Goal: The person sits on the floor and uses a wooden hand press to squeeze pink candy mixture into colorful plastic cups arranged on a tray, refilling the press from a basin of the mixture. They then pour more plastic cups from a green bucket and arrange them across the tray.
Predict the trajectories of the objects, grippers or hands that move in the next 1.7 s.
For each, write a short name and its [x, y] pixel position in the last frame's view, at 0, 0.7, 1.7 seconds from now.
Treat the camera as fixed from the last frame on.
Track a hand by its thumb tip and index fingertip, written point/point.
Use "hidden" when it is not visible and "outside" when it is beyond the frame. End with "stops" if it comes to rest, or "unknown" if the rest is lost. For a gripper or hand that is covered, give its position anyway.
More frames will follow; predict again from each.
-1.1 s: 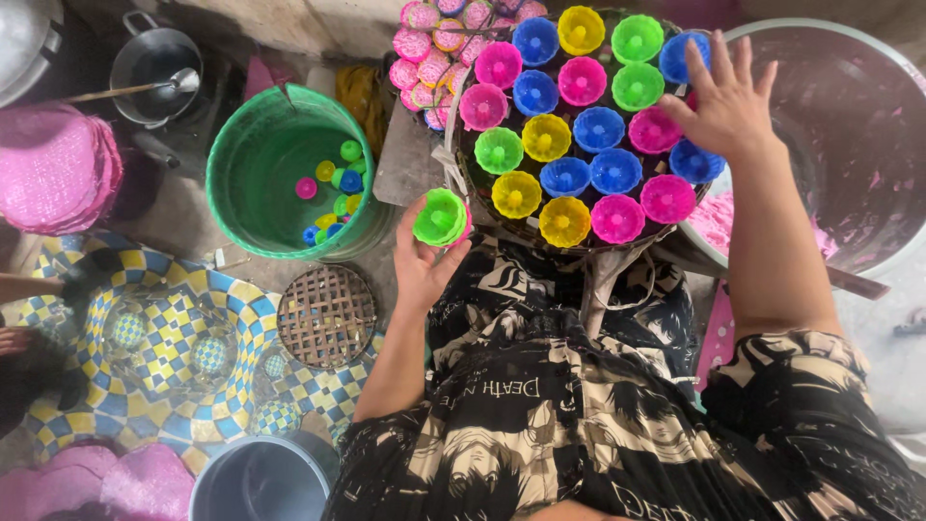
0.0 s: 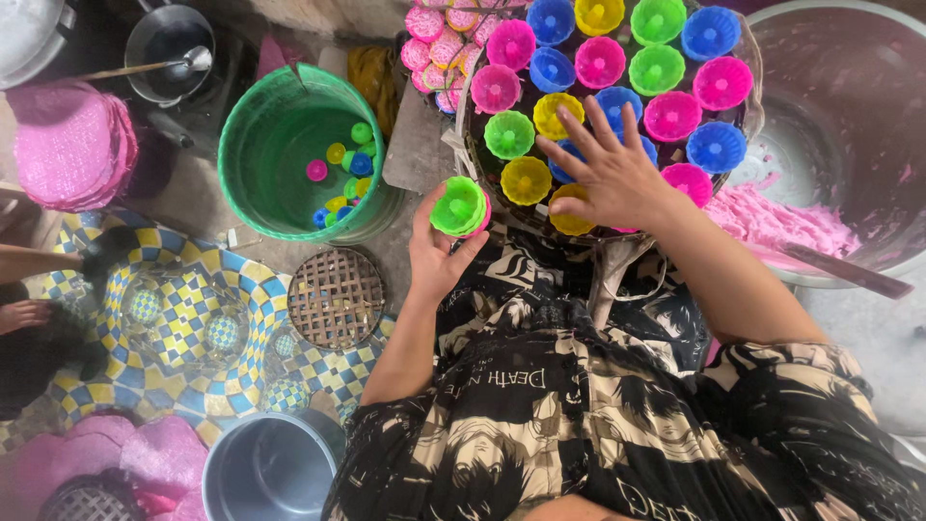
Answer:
stack of plastic cups with green top: [460, 208] [458, 209] [464, 124]
left hand: [484, 239]/[447, 189] [482, 239]/[445, 190] [492, 160]/[448, 105]
right hand: [551, 207]/[545, 133] [502, 99]/[523, 15] [503, 79]/[516, 4]

